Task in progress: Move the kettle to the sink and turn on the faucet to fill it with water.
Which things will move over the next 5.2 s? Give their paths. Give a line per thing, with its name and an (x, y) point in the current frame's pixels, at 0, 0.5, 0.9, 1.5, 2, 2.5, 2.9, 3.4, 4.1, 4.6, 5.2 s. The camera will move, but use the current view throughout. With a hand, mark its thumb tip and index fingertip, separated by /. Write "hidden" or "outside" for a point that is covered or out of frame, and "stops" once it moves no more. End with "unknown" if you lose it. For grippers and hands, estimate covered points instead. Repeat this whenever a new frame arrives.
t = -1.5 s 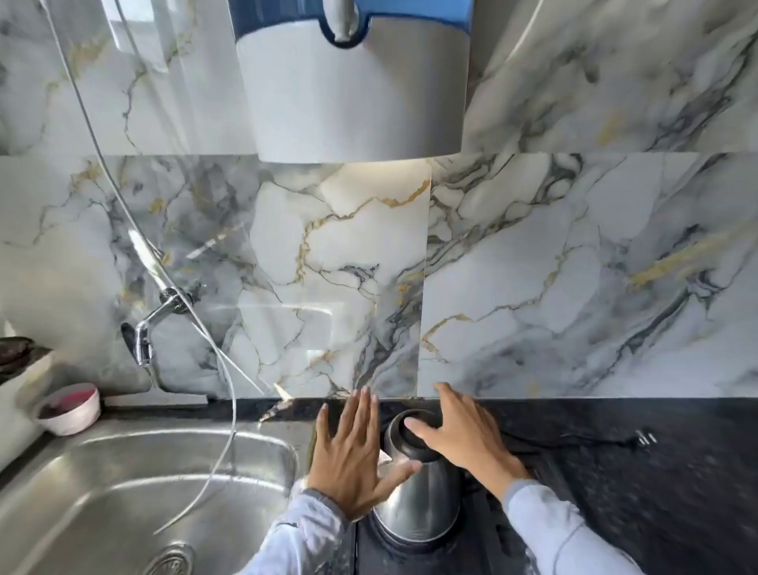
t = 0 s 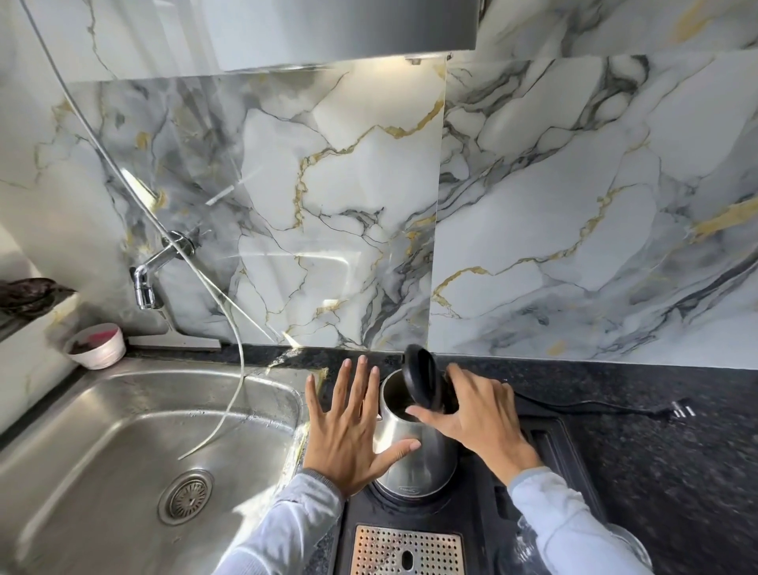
steel electric kettle with black lid: (416, 441) (387, 440) (212, 395) (121, 389) (137, 367) (129, 361) stops
left hand: (416, 443)/(373, 375) (390, 437)/(346, 367) (223, 397)/(195, 330) (104, 370)/(112, 334) (162, 298)/(145, 292) (145, 298)/(161, 289) (117, 328)/(126, 291) (129, 355)/(131, 320) (134, 352)/(133, 317) (127, 351)/(129, 307) (138, 293)/(150, 285)
right hand: (411, 411)/(454, 388) (392, 372)/(436, 378) (233, 330)/(292, 343) (135, 340)/(184, 343) (151, 324)/(196, 337) (138, 316)/(189, 325) (135, 311)/(188, 319) (128, 314)/(183, 321) stops

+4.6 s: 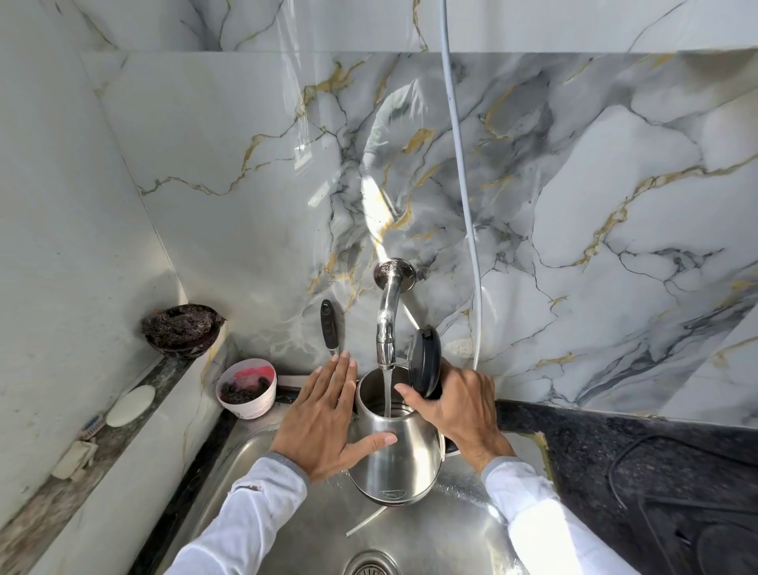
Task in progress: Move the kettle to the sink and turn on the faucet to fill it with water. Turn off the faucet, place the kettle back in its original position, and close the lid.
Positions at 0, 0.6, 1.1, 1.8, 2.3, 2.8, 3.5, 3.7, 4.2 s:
steel electric kettle with black lid: (398, 442) (396, 443) (393, 447) (532, 527) outside outside outside stops
left hand: (391, 437)/(352, 361) (383, 348)/(380, 333) (392, 346)/(374, 337) (528, 538)/(469, 401) outside/(726, 453) outside outside outside outside
right hand: (399, 380)/(431, 379) (402, 380)/(433, 380) (399, 382)/(431, 389) (549, 445)/(586, 447) outside outside outside outside outside

